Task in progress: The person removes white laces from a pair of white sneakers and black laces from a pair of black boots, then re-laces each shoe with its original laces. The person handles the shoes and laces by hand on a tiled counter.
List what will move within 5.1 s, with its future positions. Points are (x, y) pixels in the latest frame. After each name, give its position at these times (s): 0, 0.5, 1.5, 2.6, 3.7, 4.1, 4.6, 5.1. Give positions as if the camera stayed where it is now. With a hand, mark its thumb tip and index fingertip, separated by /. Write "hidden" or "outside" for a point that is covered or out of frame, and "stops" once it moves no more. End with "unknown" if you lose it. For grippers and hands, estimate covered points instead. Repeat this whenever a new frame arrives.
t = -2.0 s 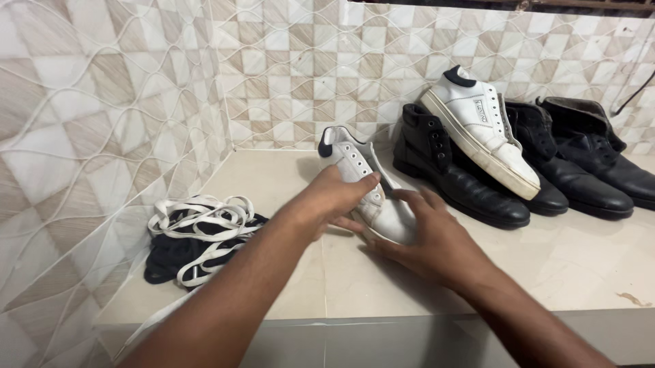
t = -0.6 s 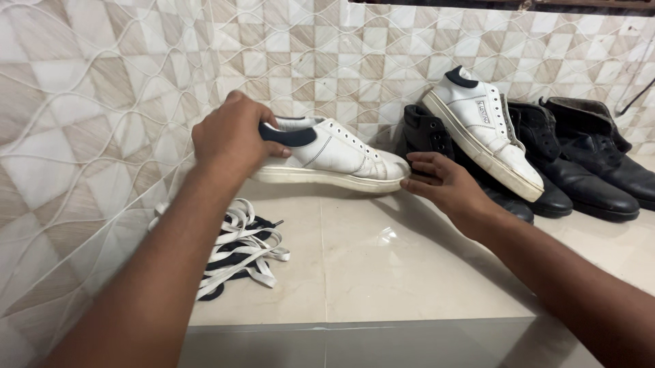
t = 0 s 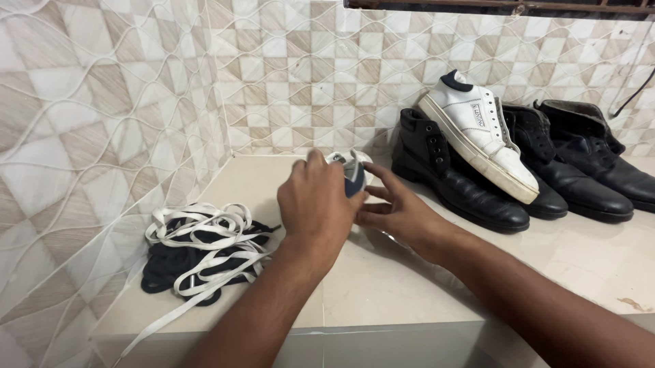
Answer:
white sneaker with navy heel: (348, 174) (332, 187) (242, 174) hidden (216, 169) stops
flat white shoelace: (200, 223) (200, 223) (200, 223) (308, 126) (421, 193) (403, 179) (413, 132) (367, 141)
left hand: (364, 200)/(337, 182) (337, 200)/(333, 171) (232, 196)/(219, 163) (300, 145)/(303, 140) (301, 189)/(288, 192) (384, 142)/(380, 156) (329, 170)/(309, 156) (359, 141)/(353, 149)
right hand: (356, 218)/(364, 163) (319, 229)/(335, 159) (294, 220)/(295, 165) (356, 85)/(349, 88) (536, 189)/(551, 192) (408, 224)/(395, 195) (439, 118)/(427, 138) (379, 130)/(390, 159)

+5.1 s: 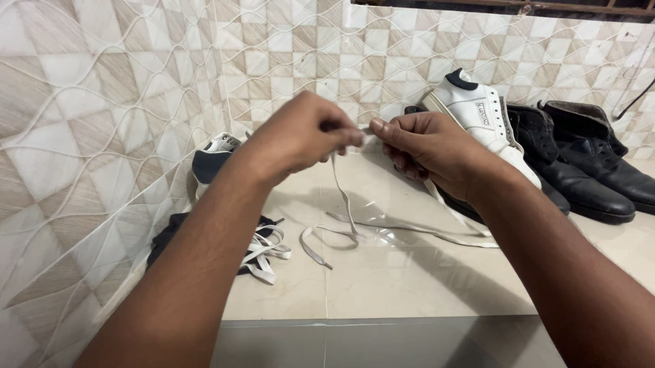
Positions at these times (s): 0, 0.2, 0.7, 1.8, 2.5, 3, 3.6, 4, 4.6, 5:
flat white shoelace: (366, 133) (352, 116) (346, 145) (315, 89) (309, 120) (354, 190) (341, 205) (340, 218) (356, 165) (339, 106)
left hand: (359, 134)/(353, 142) (326, 111)/(329, 123) (362, 153)/(354, 134) outside (207, 7)/(206, 3) (266, 94)/(269, 86) (298, 93)/(286, 83) (301, 134)/(305, 123) (374, 181)/(371, 130) (340, 130)/(347, 151)
right hand: (378, 124)/(389, 153) (381, 127)/(376, 149) (363, 136)/(354, 153) (418, 146)/(417, 167) (440, 181)/(451, 208) (501, 192)/(506, 208) (350, 181)/(345, 179) (378, 243)/(367, 204) (374, 150)/(378, 156) (353, 39)/(354, 56)

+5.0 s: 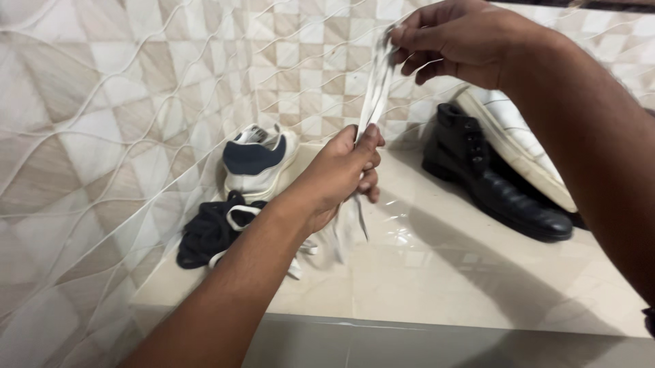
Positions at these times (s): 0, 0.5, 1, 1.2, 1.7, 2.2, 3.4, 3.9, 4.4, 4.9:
white sneaker with navy heel: (512, 138) (512, 138) (512, 138) (512, 138) (512, 138) (512, 138) (504, 54) (361, 154) (340, 190) (333, 183)
flat white shoelace: (375, 102) (334, 90) (305, 128) (306, 137) (293, 146) (290, 162) stops
left hand: (374, 127)/(379, 148) (324, 133)/(319, 133) (317, 186)/(314, 171) (306, 211)/(306, 188) (317, 217)/(316, 201) (344, 187)/(348, 181) (350, 72)/(366, 103) (353, 105)/(352, 124) (337, 160)/(338, 161) (323, 153)/(322, 148)
right hand: (393, 32)/(392, 50) (356, 50)/(359, 59) (319, 116)/(323, 119) (322, 126)/(325, 129) (313, 147)/(314, 143) (409, 120)/(419, 106) (559, 14)/(552, 22) (405, 113)/(395, 107) (367, 143)/(373, 139) (353, 157)/(350, 141)

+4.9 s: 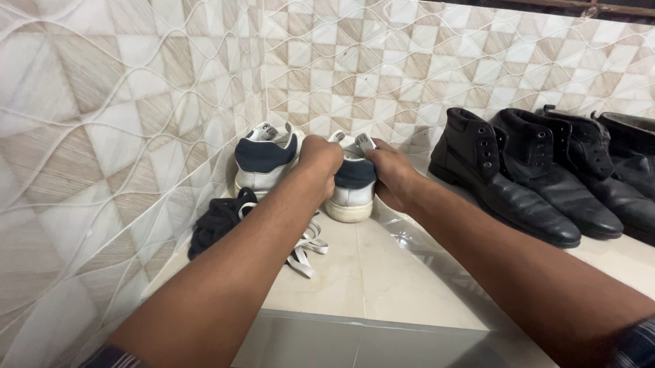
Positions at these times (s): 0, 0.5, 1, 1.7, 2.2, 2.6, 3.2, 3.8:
white sneaker with navy heel: (351, 180) (346, 175) (369, 194) stops
flat white shoelace: (305, 248) (305, 248) (305, 248) (381, 171) (447, 154) (433, 137) (480, 170) (479, 95)
left hand: (334, 151)/(332, 146) (329, 149)/(325, 144) (318, 88)/(327, 78) (387, 148)/(378, 164) (446, 122)/(430, 139) (319, 141)/(306, 156) (472, 98)/(447, 109) (395, 124)/(395, 157)
right hand: (365, 155)/(360, 140) (361, 154)/(359, 135) (343, 166)/(343, 163) (398, 145)/(391, 152) (436, 119)/(429, 116) (482, 121)/(475, 128) (440, 98)/(425, 105) (544, 39)/(540, 54)

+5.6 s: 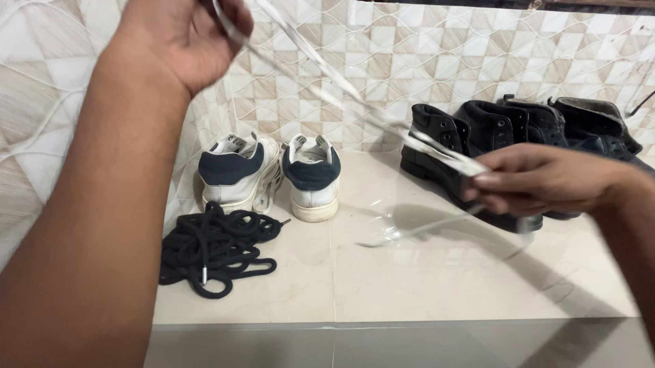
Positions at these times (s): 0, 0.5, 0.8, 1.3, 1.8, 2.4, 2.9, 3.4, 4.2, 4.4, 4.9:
flat white shoelace: (353, 102) (348, 185) (332, 207) (301, 236) (297, 237) (306, 240) (312, 237) (319, 233) (372, 167) (373, 167) (374, 133)
left hand: outside (266, 47)/(270, 70) (251, 95)/(247, 122) (214, 114)/(185, 129) (226, 120)/(193, 124) (236, 130)/(207, 121) (238, 128)/(209, 135) (247, 128)/(222, 134) (418, 96)/(407, 72) (404, 98)/(400, 72) (400, 52)/(397, 29)
right hand: (485, 178)/(473, 199) (476, 210)/(477, 225) (477, 226)/(479, 227) (441, 247)/(427, 219) (490, 232)/(485, 226) (460, 242)/(461, 241) (475, 237)/(484, 239) (516, 251)/(519, 249) (411, 73)/(408, 57) (404, 76)/(405, 66) (377, 114)/(377, 88)

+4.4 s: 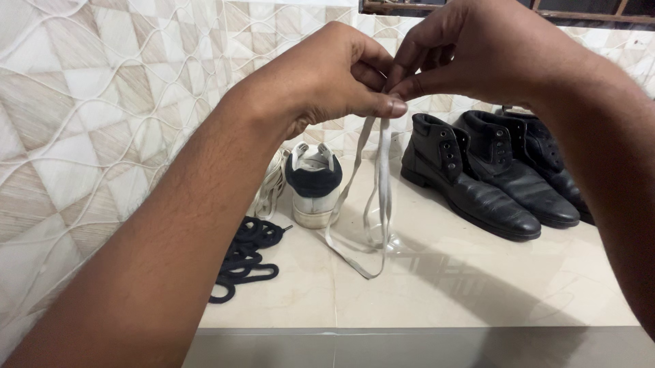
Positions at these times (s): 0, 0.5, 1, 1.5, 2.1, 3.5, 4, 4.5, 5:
flat white shoelace: (374, 179) (375, 146) (369, 150) (367, 139) (371, 165) (346, 200) stops
left hand: (403, 113)/(399, 88) (400, 70)/(397, 48) (367, 96)/(363, 87) (359, 119)/(358, 112) (349, 156)/(352, 147) unknown
right hand: (404, 92)/(405, 83) (377, 128)/(378, 103) (362, 191)/(359, 199) (369, 171)/(368, 161) (361, 211)/(366, 193) (397, 184)/(392, 168) (441, 192)/(470, 164) (435, 192)/(472, 161) (498, 193)/(533, 174)

